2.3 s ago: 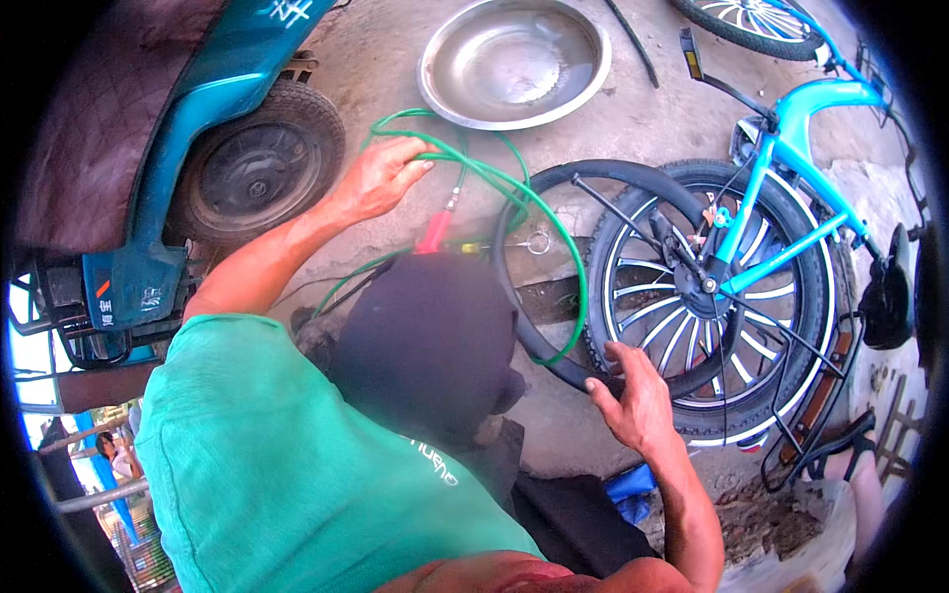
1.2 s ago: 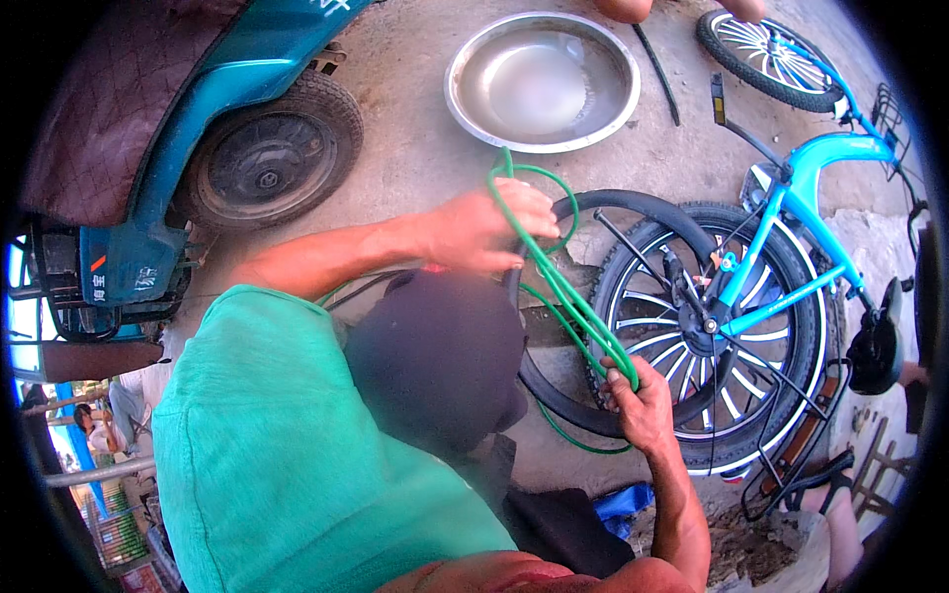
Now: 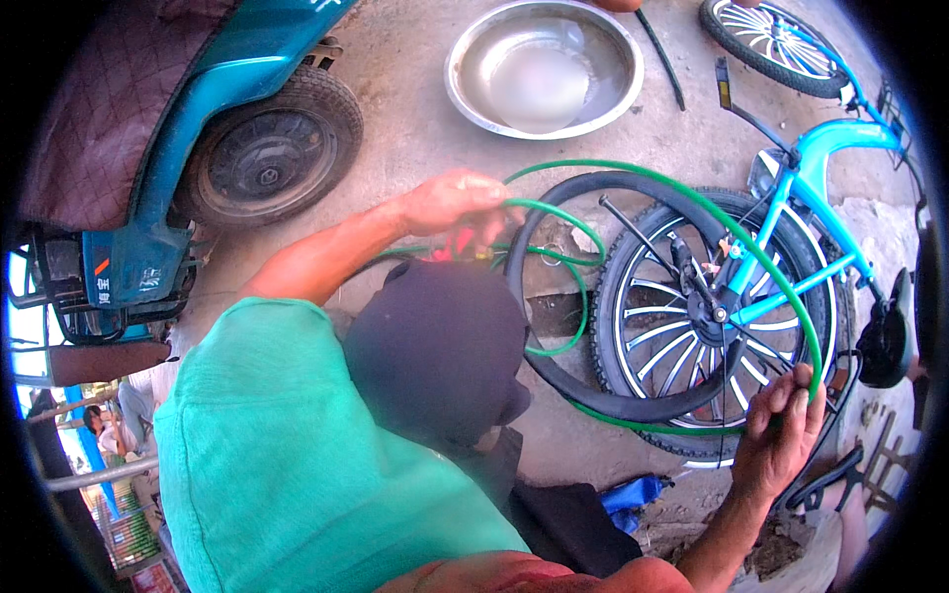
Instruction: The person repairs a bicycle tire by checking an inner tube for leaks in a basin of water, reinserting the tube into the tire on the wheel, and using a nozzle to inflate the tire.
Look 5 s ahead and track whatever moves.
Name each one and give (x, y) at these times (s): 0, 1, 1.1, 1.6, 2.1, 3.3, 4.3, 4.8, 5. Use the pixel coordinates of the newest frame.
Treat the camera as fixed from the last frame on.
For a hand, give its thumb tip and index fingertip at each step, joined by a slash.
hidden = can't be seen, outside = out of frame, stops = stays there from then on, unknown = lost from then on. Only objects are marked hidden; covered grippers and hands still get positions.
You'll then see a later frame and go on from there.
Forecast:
green air hose: (652, 185) (703, 435) (690, 431) (759, 390) (559, 303) (520, 246) (497, 230) (564, 279) (579, 282)
red-handled air tool: (463, 240) (467, 179) (507, 189) (556, 248) (421, 181) (364, 278) (312, 304) (304, 305) (304, 305)
black inner tube: (626, 294) (626, 294) (626, 294) (626, 294) (626, 294) (626, 294) (623, 282) (671, 286) (653, 304)
left hand: (502, 193)/(514, 222) (480, 137)/(473, 146) (512, 139)/(507, 148) (575, 216)/(566, 223) (417, 116)/(413, 139) (389, 243)/(377, 257) (312, 258)/(304, 264) (551, 291)/(577, 261) (559, 282)/(582, 261)
right hand: (800, 397)/(797, 362) (818, 406)/(818, 369) (824, 404)/(822, 364) (736, 400)/(723, 382) (653, 384)/(643, 380) (562, 411)/(558, 375) (673, 390)/(669, 338) (733, 426)/(744, 346) (699, 457)/(714, 388)

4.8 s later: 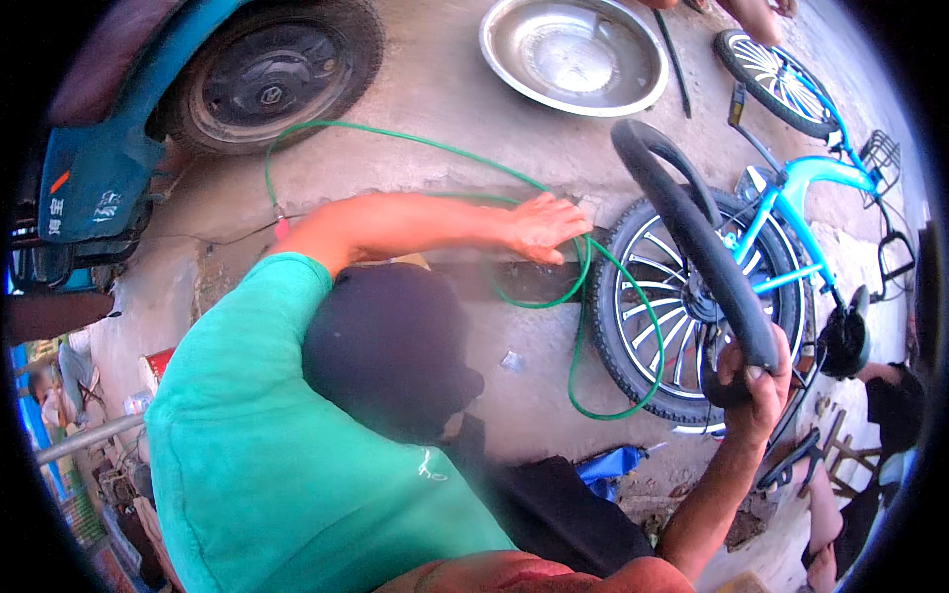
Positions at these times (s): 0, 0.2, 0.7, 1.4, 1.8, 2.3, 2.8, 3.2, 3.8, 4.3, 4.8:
green air hose: (571, 245) (577, 251) (467, 156) (398, 120) (436, 110) (448, 78) stops
black inner tube: (697, 255) (681, 268) (650, 293) (635, 287) (632, 287) (633, 286) (669, 283) (696, 296) (717, 318) stops
left hand: (556, 254)/(586, 229) (558, 249)/(582, 233) (501, 176)/(515, 166) (337, 135)/(333, 119) (411, 106)/(425, 70) (550, 228)/(531, 213) (617, 166)/(614, 152) (641, 177)/(642, 164) (599, 325)/(615, 309) (604, 334)/(610, 312) (595, 351)/(601, 332)
right hand: (756, 370)/(755, 311) (724, 401)/(727, 346) (674, 425)/(677, 383) (571, 400)/(574, 363) (672, 347)/(680, 331) (720, 326)/(721, 336) (722, 380)/(723, 390) (702, 404)/(710, 400) (632, 414)/(641, 410) (627, 418)/(640, 407) (625, 416)/(645, 387)

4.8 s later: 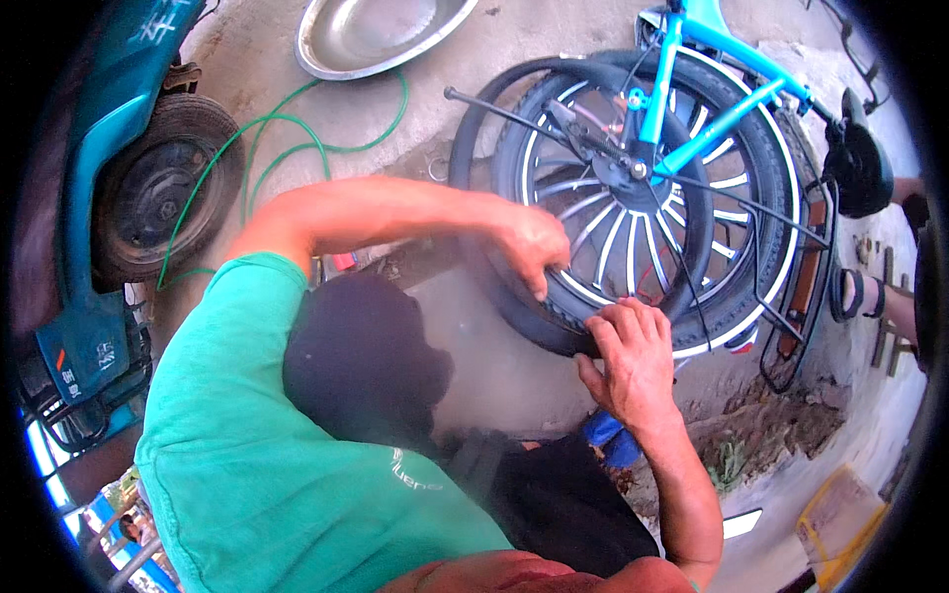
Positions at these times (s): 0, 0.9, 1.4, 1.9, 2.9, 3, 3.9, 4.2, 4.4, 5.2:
bicycle rear wheel with black tire: (644, 200) (653, 198) (651, 196) (663, 199) (663, 198) (663, 197) (666, 199) (658, 200) stops
left hand: (535, 297)/(541, 272) (506, 258)/(518, 231) (585, 332)/(589, 306) (510, 259)/(527, 235) (513, 260)/(526, 232) (517, 265)/(527, 235) (519, 269)/(528, 239) (581, 338)/(581, 307) (531, 295)/(544, 269) (549, 320)/(562, 292)
right hand: (591, 361)/(597, 321) (601, 338)/(616, 307) (593, 352)/(604, 301) (596, 337)/(613, 316) (609, 335)/(610, 312) (603, 344)/(608, 304) (604, 343)/(612, 305) (598, 340)/(605, 302) (601, 345)/(608, 307) (604, 352)/(613, 312)

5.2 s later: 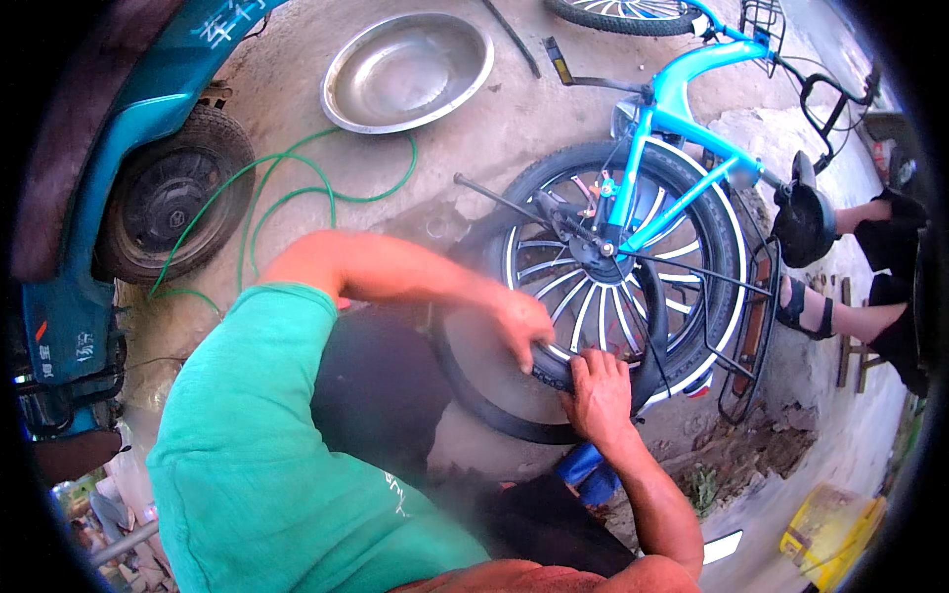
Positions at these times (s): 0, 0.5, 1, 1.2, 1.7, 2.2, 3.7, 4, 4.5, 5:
black inner tube: (546, 323) (546, 323) (546, 323) (546, 323) (546, 323) (557, 324) (541, 240) (535, 240) (547, 250) (557, 248)
left hand: (521, 372)/(531, 348) (506, 350)/(522, 333) (493, 330)/(509, 310) (490, 319)/(506, 301) (541, 378)/(554, 359) (458, 269)/(450, 264) (520, 162)/(526, 149) (512, 186)/(523, 177) (503, 176)/(510, 171) (589, 165)/(595, 155)
right hand: (569, 398)/(576, 363) (560, 394)/(570, 360) (574, 396)/(583, 364) (577, 395)/(583, 361) (597, 388)/(604, 352) (665, 343)/(679, 323) (543, 417)/(546, 413) (564, 385)/(574, 372) (655, 293)/(666, 301) (687, 368)/(691, 382)

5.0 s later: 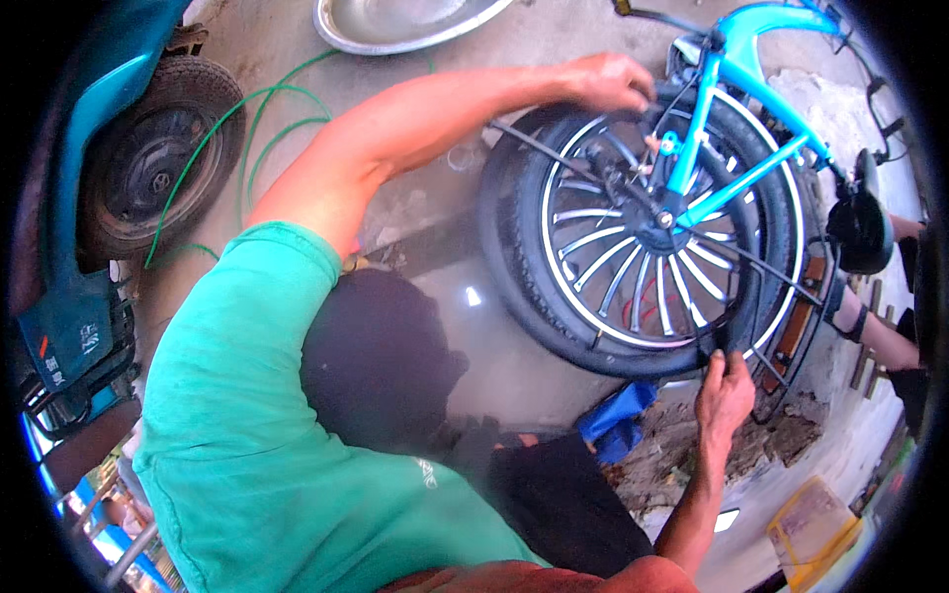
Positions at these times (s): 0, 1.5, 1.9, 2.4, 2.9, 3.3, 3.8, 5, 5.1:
black inner tube: (617, 237) (598, 200) (607, 187) (606, 200) (600, 212) (596, 209) (596, 207) (587, 208) (584, 208)
left hand: (641, 110)/(647, 98) (514, 249)/(532, 225) (544, 223)/(563, 203) (513, 272)/(536, 251) (528, 309)/(548, 287) (532, 306)/(554, 289) (544, 307)/(558, 293) (525, 315)/(539, 296) (525, 315)/(538, 297)
right hand: (720, 354)/(721, 367) (579, 309)/(591, 304) (574, 310)/(581, 281) (570, 340)/(589, 300) (588, 361)/(605, 334) (587, 356)/(602, 334) (566, 340)/(585, 320) (557, 339)/(569, 317) (557, 338)/(569, 318)

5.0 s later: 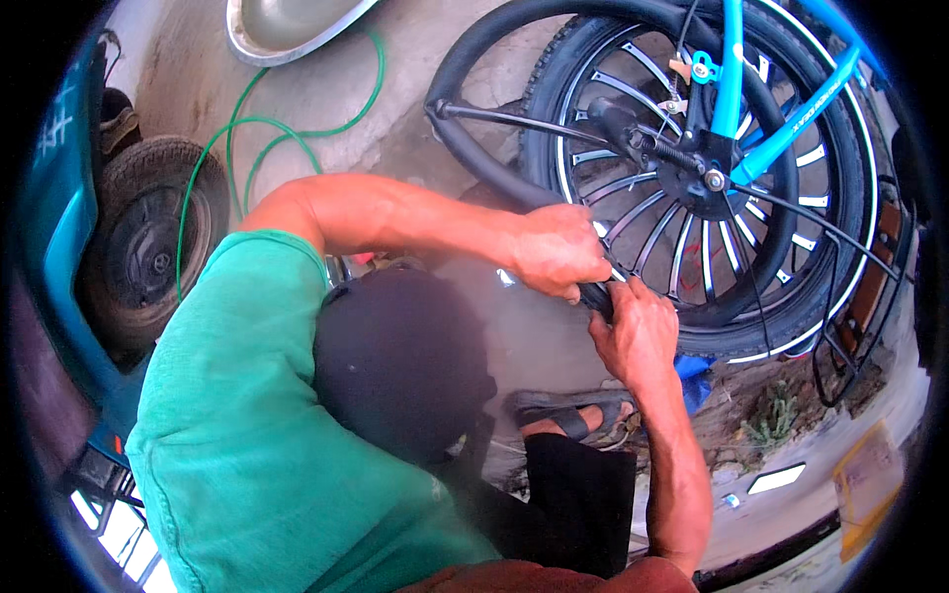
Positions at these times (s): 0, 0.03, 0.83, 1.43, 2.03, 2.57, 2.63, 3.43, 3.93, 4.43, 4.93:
black inner tube: (611, 156) (608, 156) (611, 157) (612, 154) (610, 158) (614, 165) (614, 164) (612, 159) (608, 143) (626, 139) (664, 164)
bicycle rear wheel with black tire: (697, 181) (697, 182) (698, 179) (701, 175) (698, 173) (697, 174) (696, 174) (695, 174) (695, 170) (701, 176) (723, 188)
left hand: (564, 295)/(575, 273) (563, 296)/(575, 273) (562, 296)/(577, 275) (572, 290)/(577, 277) (571, 292)/(578, 277) (572, 287)/(578, 275) (572, 287)/(577, 275) (580, 304)/(588, 278) (554, 248)/(567, 228) (544, 191)/(555, 160) (555, 164)/(554, 152)
right hand: (602, 318)/(613, 291) (602, 318)/(612, 292) (599, 317)/(613, 303) (596, 309)/(609, 305) (618, 296)/(576, 319) (615, 284)/(597, 283) (614, 281)/(596, 282) (620, 283)/(604, 271) (555, 306)/(550, 321) (575, 249)/(602, 217) (559, 249)/(587, 218)

